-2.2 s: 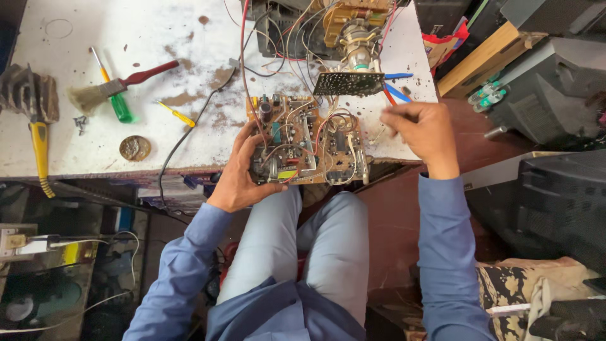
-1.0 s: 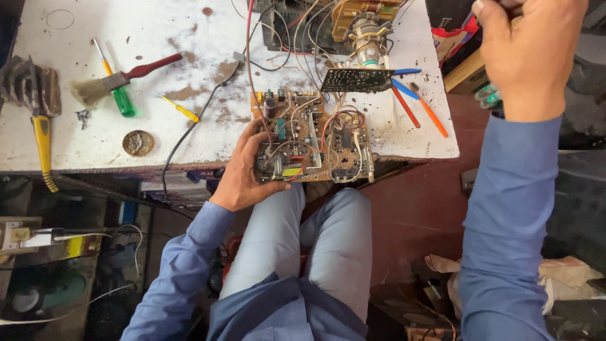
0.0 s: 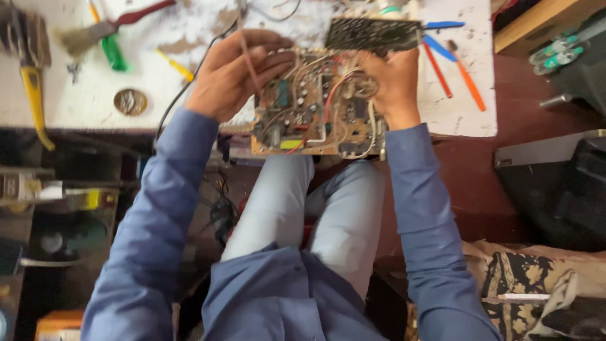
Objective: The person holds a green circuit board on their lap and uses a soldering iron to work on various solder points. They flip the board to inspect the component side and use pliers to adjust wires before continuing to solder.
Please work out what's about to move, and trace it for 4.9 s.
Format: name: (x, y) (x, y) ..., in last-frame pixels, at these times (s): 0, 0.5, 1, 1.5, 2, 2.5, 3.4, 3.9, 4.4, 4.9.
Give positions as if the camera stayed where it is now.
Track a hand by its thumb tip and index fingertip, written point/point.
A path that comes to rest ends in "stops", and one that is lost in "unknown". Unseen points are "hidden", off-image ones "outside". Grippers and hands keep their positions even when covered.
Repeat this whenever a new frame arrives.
brown circuit board with wires: (320, 102) (320, 100) (326, 97) (343, 59) (338, 55) (352, 66) (345, 58) stops
blue-handled pliers: (433, 36) (433, 36) (433, 36) (433, 36) (433, 36) hidden hidden (455, 98) (363, 126) (367, 121)
left hand: (259, 52)/(273, 40) (254, 110)/(266, 72) (293, 144)/(277, 96) (313, 112)/(295, 62) (307, 95)/(306, 66) (321, 90)/(329, 82) (358, 86)/(372, 74) (362, 97)/(365, 87) (357, 89)/(366, 86) (357, 91)/(364, 87)
right hand: (354, 50)/(358, 37) (350, 69)/(355, 64) (349, 68)/(356, 62) (362, 58)/(371, 46) (354, 61)/(360, 54) (403, 55)/(404, 49) (425, 31)/(428, 11) (479, 85)/(464, 80) (348, 110)/(350, 109) (351, 105)/(349, 108)

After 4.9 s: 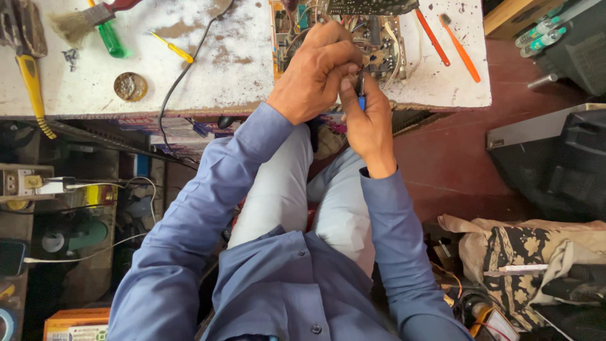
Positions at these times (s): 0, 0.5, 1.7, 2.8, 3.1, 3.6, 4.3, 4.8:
blue-handled pliers: (361, 95) (363, 85) (373, 84) (373, 84) (371, 84) (370, 86) (393, 93) (453, 92)
left hand: (349, 67)/(356, 62) (351, 68)/(361, 58) (361, 61)/(367, 59) (363, 62)/(366, 56) (361, 62)/(363, 59) (365, 65)/(363, 61) (364, 52)/(367, 53) (363, 54)/(368, 53)
right hand: (344, 83)/(343, 88) (349, 77)/(344, 86) (360, 71)/(353, 60) (358, 74)/(348, 79) (359, 76)/(350, 78) (359, 80)/(350, 92) (399, 67)/(389, 78) (444, 88)/(458, 72)

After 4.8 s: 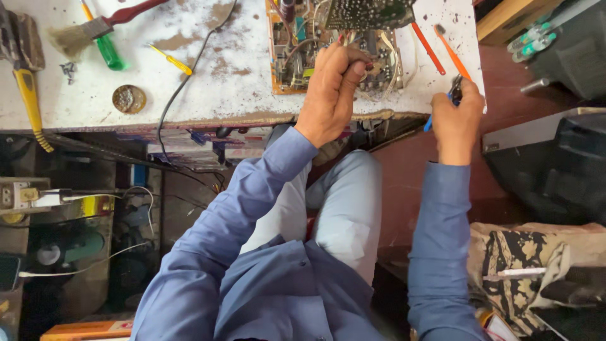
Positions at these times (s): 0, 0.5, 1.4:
blue-handled pliers: (449, 99) (448, 79) hidden
left hand: (359, 64)/(364, 63) (347, 58)/(356, 60) (303, 77)/(297, 65)
right hand: (440, 95)/(454, 79) (437, 84)/(457, 68) (306, 73)/(300, 62)

